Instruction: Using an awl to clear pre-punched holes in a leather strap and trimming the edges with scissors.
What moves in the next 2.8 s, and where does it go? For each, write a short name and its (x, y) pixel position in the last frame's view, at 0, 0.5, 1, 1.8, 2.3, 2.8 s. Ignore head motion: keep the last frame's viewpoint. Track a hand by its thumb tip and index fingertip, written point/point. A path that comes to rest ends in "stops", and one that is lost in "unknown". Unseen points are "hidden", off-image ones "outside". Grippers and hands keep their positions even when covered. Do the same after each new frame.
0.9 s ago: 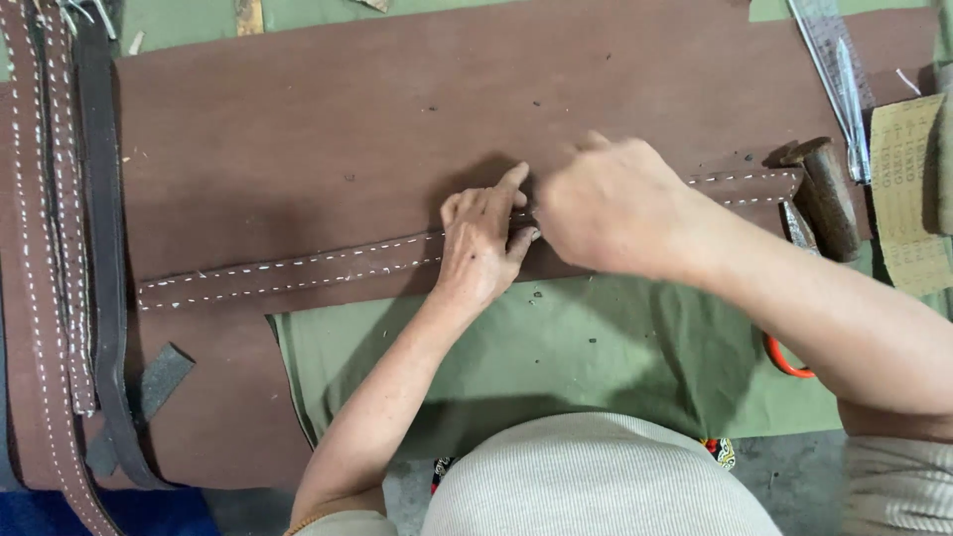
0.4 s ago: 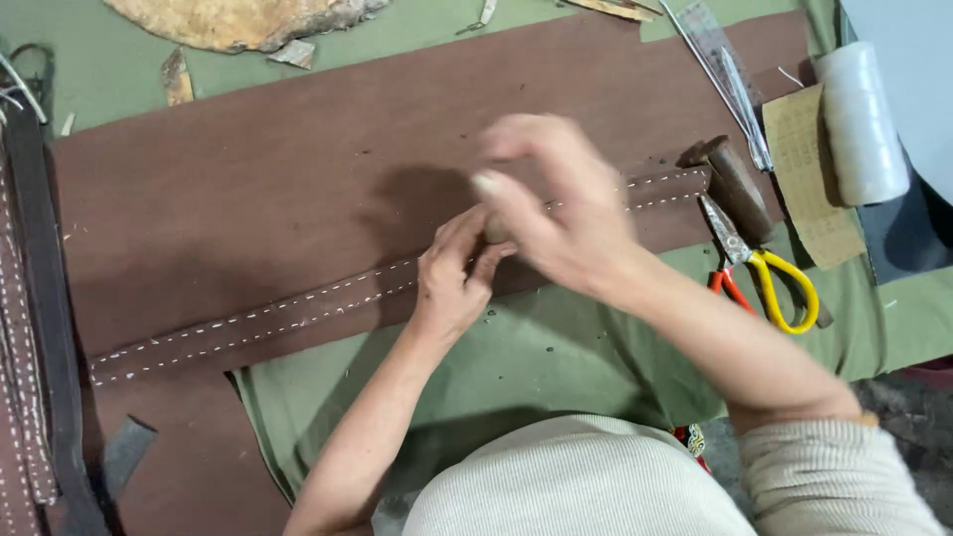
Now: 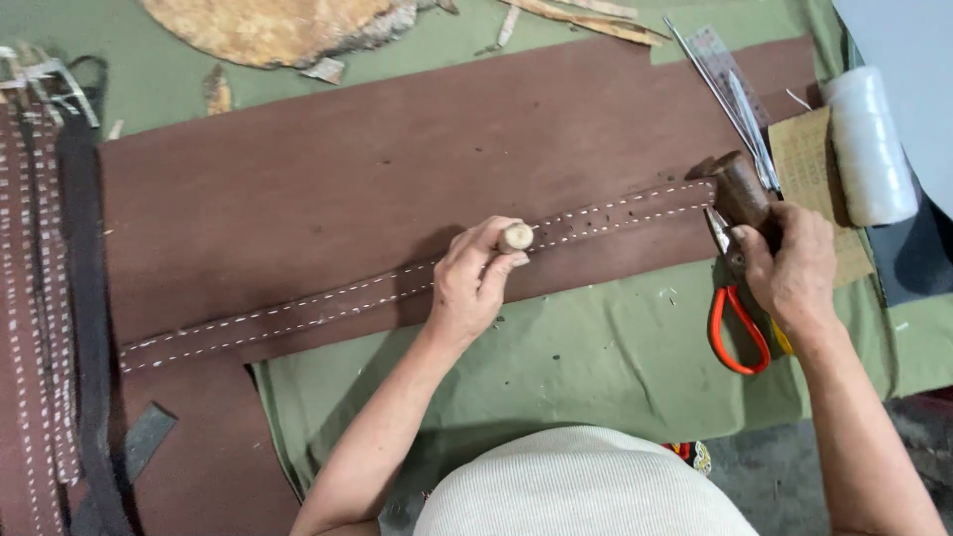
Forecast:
wooden-handled awl: (515, 238) (495, 242) (476, 245) (419, 218) stops
dark rusty metal hammer: (756, 213) (552, 245) (681, 204) (693, 228) stops
left hand: (514, 252)/(515, 231) (519, 253)/(507, 260) (504, 254)/(488, 224) (294, 386)/(304, 370) (390, 363)/(389, 347) (402, 366)/(406, 355)
right hand: (740, 231)/(766, 217) (555, 274)/(551, 217) (669, 218)/(694, 183) (746, 5)/outside (661, 4)/outside (665, 22)/outside

